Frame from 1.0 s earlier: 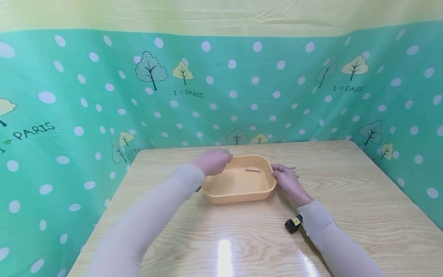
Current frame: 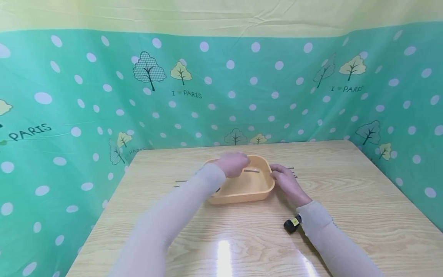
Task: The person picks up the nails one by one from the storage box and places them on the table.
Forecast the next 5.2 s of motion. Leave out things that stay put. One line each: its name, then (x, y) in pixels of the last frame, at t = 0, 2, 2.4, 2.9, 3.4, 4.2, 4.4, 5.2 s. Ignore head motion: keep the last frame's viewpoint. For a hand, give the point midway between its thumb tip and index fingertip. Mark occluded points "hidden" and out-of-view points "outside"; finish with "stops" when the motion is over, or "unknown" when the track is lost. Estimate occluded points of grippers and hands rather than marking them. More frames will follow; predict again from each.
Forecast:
left hand: (240, 169) (253, 175) (252, 174) (252, 173) (248, 173) (239, 169) (237, 169) (226, 170)

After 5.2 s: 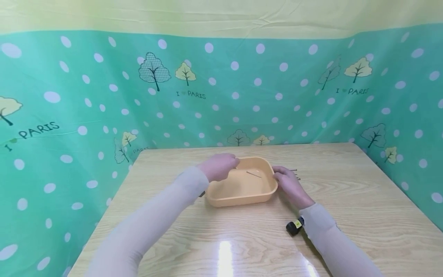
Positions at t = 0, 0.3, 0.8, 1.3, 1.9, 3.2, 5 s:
left hand: (229, 170) (222, 169) (209, 173) (198, 178) (188, 184) (187, 190) (192, 177)

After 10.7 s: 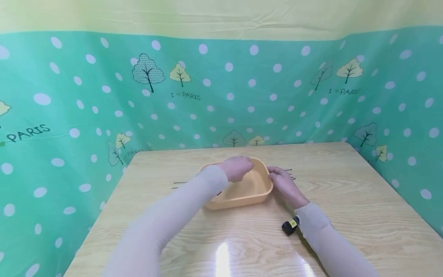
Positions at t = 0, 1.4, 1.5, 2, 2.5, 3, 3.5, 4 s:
thin dark metal nail: hidden (221, 177) (218, 177) (210, 180) (202, 182) (195, 185) (188, 190) hidden
left hand: (242, 175) (214, 179) (212, 179) (203, 182) (195, 185) (189, 188) (182, 193) unknown

